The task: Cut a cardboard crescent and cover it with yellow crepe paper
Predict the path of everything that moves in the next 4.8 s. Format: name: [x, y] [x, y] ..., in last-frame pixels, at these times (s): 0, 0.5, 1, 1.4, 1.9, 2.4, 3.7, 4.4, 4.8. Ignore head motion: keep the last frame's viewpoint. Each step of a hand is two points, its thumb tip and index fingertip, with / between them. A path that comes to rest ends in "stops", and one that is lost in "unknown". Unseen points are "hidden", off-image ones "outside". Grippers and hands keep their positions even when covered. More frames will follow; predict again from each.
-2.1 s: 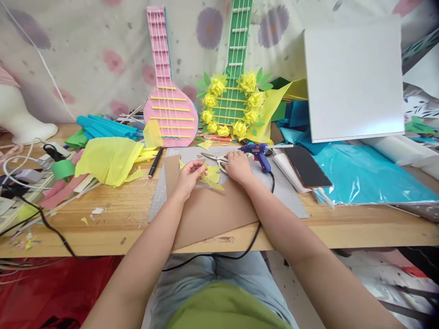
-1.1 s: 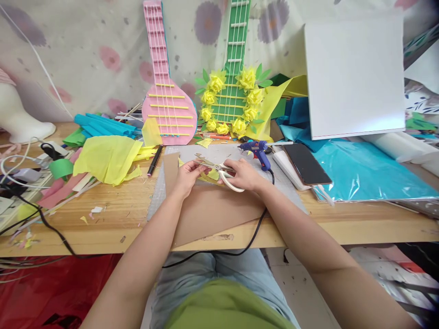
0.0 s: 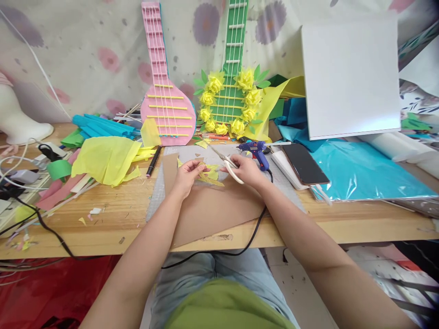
yellow paper-covered crescent: [209, 179] [205, 192] [215, 177] [190, 149] stops
left hand: [206, 165]/[204, 165] [215, 170]/[211, 168] [215, 171]/[214, 166] [202, 162]/[199, 162] [200, 163]/[197, 162] stops
right hand: [222, 168]/[233, 170] [212, 170]/[219, 167] [217, 164]/[222, 166] [224, 175]/[231, 169] [226, 177]/[232, 171] [225, 176]/[231, 170] stops

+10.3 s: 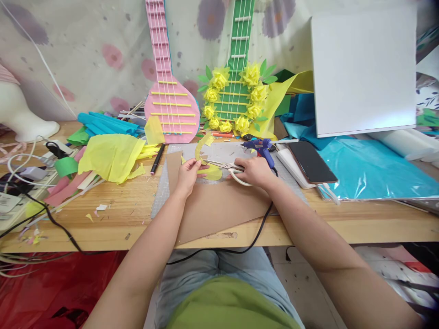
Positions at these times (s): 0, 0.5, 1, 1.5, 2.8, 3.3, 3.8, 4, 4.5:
yellow paper-covered crescent: [199, 147] [199, 146] [200, 146] [201, 146] [210, 155] [193, 143] [204, 149] [206, 151] [209, 152]
left hand: [203, 160]/[203, 165] [204, 160]/[204, 164] [204, 159]/[204, 164] [206, 160]/[205, 165] [199, 164]/[194, 168] [204, 159]/[201, 163] [206, 166]/[204, 169] [206, 170]/[206, 171] [210, 168]/[208, 170]
right hand: [230, 173]/[239, 169] [231, 173]/[239, 170] [230, 172]/[240, 170] [230, 173]/[239, 169] [232, 171]/[239, 169] [224, 172]/[233, 174] [223, 179]/[229, 172] [220, 181]/[227, 173] [218, 180]/[226, 173]

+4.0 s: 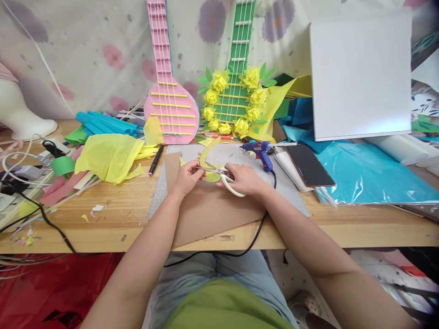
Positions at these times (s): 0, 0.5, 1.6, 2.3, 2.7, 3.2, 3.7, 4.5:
white-handled scissors: [224, 176] [222, 177] [229, 168] [226, 152] [231, 151] stops
yellow paper-covered crescent: [205, 153] [208, 154] [203, 152] [195, 147] [195, 150] [198, 155] [197, 158] [203, 164]
left hand: [204, 172]/[204, 173] [208, 170]/[207, 172] [206, 166]/[203, 171] [199, 161]/[196, 165] [199, 163]/[194, 167] [198, 162]/[196, 166] [201, 164]/[193, 159] [206, 175]/[209, 177]
right hand: [219, 183]/[226, 175] [216, 182]/[225, 175] [220, 171]/[230, 175] [227, 157]/[233, 153] [221, 141]/[223, 140] [205, 152]/[207, 151] [204, 153]/[208, 148] [201, 157]/[202, 153]

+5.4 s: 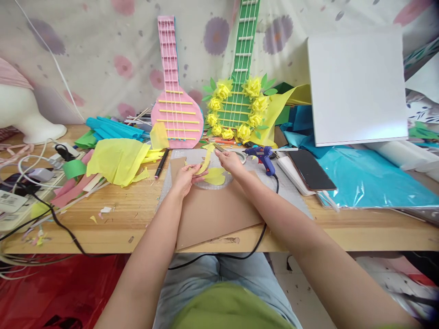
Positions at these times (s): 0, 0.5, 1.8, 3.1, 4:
yellow paper-covered crescent: [207, 159] [184, 156] [190, 155] [192, 145] hidden
yellow crepe paper scrap: [215, 176] [215, 176] [210, 168] stops
left hand: [201, 164]/[201, 167] [173, 157]/[182, 158] [188, 158]/[185, 160] [183, 146]/[180, 147] unknown
right hand: [214, 149]/[222, 162] [218, 153]/[224, 165] [220, 158]/[219, 158] [209, 177]/[210, 179] [208, 178]/[211, 180]

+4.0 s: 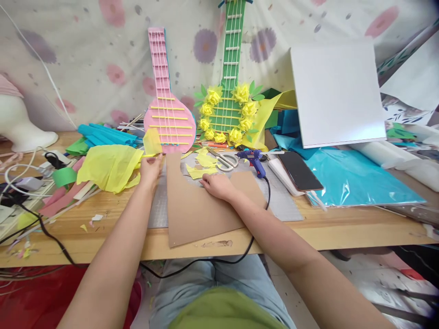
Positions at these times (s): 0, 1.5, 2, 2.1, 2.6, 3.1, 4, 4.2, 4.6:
white-handled scissors: [224, 161] [213, 161] [215, 160] [215, 160] [218, 160] [215, 155] [201, 171] stops
brown cardboard sheet with curved cutout: [204, 211] [178, 133] [169, 108] [169, 108] [163, 107] [164, 107] [175, 98] [184, 100] [185, 107]
yellow crepe paper scrap: [200, 171] [200, 171] [200, 171] [200, 171] [200, 171] [200, 171] [202, 188] [201, 188] [210, 194]
right hand: [201, 182]/[204, 184] [211, 161]/[213, 160] [220, 166]/[221, 167] [221, 167]/[223, 168] [226, 166]/[227, 167] [221, 159]/[220, 158] [197, 180]/[201, 177] [198, 177]/[202, 176] [198, 175]/[205, 178]

